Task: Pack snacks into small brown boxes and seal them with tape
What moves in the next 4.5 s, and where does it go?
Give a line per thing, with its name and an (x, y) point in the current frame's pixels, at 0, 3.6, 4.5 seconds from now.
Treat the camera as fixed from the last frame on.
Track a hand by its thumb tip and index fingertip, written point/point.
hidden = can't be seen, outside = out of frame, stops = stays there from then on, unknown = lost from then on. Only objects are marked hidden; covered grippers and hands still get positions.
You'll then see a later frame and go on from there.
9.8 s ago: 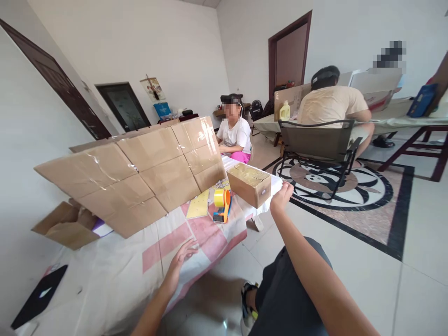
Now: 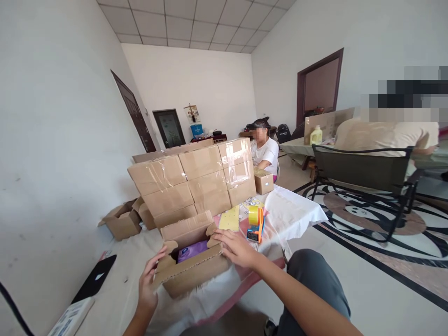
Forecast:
brown cardboard box with flaps: (192, 259) (198, 250) (200, 250)
left hand: (157, 264)/(168, 255) (168, 256)/(170, 247) unknown

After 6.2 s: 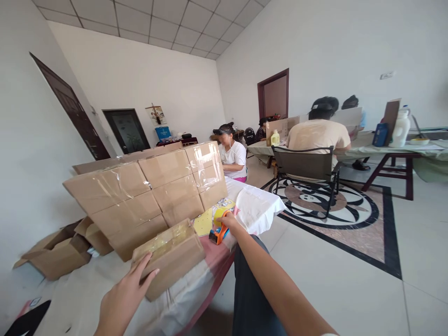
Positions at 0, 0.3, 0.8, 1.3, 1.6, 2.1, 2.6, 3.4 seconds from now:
brown cardboard box with flaps: (168, 258) (164, 256) (158, 255) (161, 259) stops
orange and blue tape dispenser with yellow roll: (220, 226) (205, 232) (204, 248) (209, 265) (210, 264) (215, 246) (217, 228) (215, 230)
left hand: (152, 266)/(148, 255) (152, 266)/(144, 250) (176, 264)/(169, 244) (202, 267)/(192, 239) (203, 270)/(194, 241) (217, 265)/(219, 267) (217, 244)/(216, 252) (216, 246)/(213, 249)
right hand: (214, 218)/(218, 218) (202, 225)/(202, 221) (204, 243)/(198, 236) (205, 259)/(196, 254) (205, 267)/(200, 267) (218, 236)/(214, 248) (225, 219)/(214, 227) (224, 212)/(216, 222)

